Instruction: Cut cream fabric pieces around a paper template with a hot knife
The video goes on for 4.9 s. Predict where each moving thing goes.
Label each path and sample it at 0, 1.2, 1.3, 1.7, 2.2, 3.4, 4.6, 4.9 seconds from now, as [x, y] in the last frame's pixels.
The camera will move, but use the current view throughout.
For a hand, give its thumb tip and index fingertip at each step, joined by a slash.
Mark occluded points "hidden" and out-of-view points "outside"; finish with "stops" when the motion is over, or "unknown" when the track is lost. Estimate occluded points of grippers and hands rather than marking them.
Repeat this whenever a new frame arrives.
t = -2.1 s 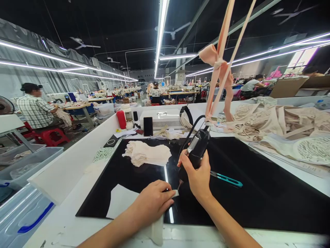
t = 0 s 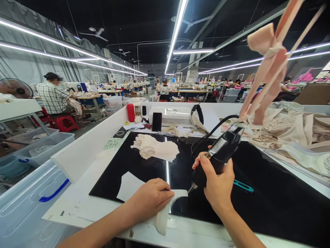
black electric hot knife: [219, 154] [212, 152] [212, 152] [213, 156] stops
right hand: [200, 154]/[208, 154] [195, 152]/[203, 149] [194, 152]/[202, 149] [196, 155]/[204, 149] [197, 155]/[206, 150] [196, 157]/[205, 155] [196, 155]/[205, 151] [195, 156]/[204, 151]

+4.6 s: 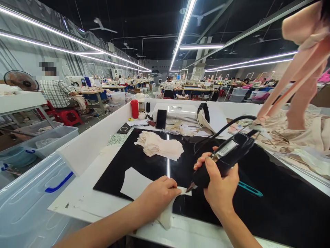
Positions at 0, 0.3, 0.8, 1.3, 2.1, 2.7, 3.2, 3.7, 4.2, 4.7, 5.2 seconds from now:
black electric hot knife: [225, 156] [224, 156] [225, 157] [232, 162] [235, 167] [227, 162] [220, 157] [211, 155] [217, 162] stops
cream fabric piece: [154, 193] [154, 193] [154, 193] [154, 187] [155, 187] [155, 187] [156, 187] [157, 187] [159, 189] stops
left hand: [174, 194]/[178, 196] [174, 194]/[178, 197] [168, 195]/[177, 194] [160, 190]/[171, 192] [165, 193]/[169, 200] unknown
right hand: [204, 155]/[213, 151] [203, 156]/[212, 151] [203, 156]/[212, 154] [207, 160]/[217, 158] [206, 166]/[218, 162] unknown

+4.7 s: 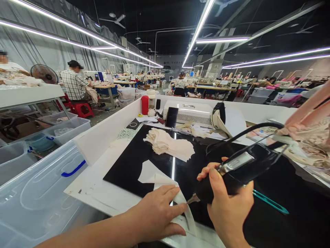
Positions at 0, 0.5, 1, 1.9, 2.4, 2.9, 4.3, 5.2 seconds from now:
black electric hot knife: [238, 169] [239, 167] [230, 162] hidden hidden hidden [259, 177] [241, 180]
cream fabric piece: [166, 187] [166, 188] [165, 187] [160, 176] [162, 179] [164, 182] [166, 185] [171, 193]
left hand: [188, 241]/[186, 207] [187, 247]/[186, 207] [188, 247]/[186, 207] [180, 215]/[186, 206] unknown
right hand: [209, 165]/[223, 163] [208, 163]/[223, 159] [206, 157]/[219, 155] unknown

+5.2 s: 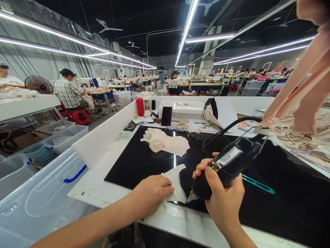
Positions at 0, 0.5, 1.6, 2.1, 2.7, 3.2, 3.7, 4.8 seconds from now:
black electric hot knife: [226, 165] [226, 163] [227, 164] [228, 162] [222, 153] [218, 151] [212, 148] [217, 160]
cream fabric piece: [170, 187] [168, 186] [169, 187] [169, 188] [169, 188] [168, 188] [169, 189] [171, 203]
left hand: [162, 192]/[172, 194] [183, 210]/[185, 211] [179, 204]/[183, 200] [179, 205]/[182, 200] [177, 207]/[182, 200] [177, 208]/[182, 200] [180, 214]/[184, 200] [175, 209]/[181, 202]
right hand: [203, 163]/[213, 156] [203, 163]/[214, 156] [203, 163]/[213, 156] [202, 162]/[212, 155] [198, 153]/[211, 148] [196, 150]/[208, 145] [192, 150]/[203, 144] [196, 160]/[206, 153]

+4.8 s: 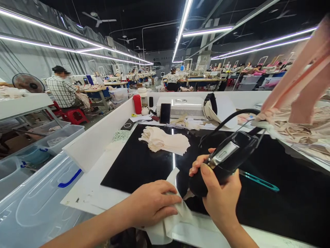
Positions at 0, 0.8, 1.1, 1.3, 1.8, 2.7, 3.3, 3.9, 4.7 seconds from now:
black electric hot knife: [222, 161] [213, 154] [213, 151] [209, 151] [213, 156] [212, 156] [211, 155] [206, 149] [202, 145]
left hand: [178, 213]/[184, 204] [173, 213]/[180, 202] [173, 214]/[181, 202] [177, 223]/[183, 204] [174, 189]/[180, 191] [166, 198]/[173, 193] [165, 202]/[173, 194] stops
right hand: [199, 161]/[210, 153] [192, 155]/[202, 150] [191, 152]/[199, 151] [189, 152]/[197, 151] [190, 156]/[200, 152] [189, 158]/[200, 155] [190, 155]/[200, 153] [186, 150]/[195, 149] [184, 146]/[193, 143]

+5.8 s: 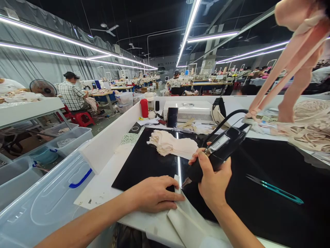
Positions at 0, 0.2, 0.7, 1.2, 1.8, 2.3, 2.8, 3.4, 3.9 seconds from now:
left hand: [177, 209]/[185, 201] [177, 209]/[185, 201] [177, 209]/[184, 201] [179, 199]/[183, 196] [178, 194]/[178, 194] [177, 195]/[179, 194] [176, 195]/[179, 194] [174, 196]/[179, 193] [174, 197]/[180, 194]

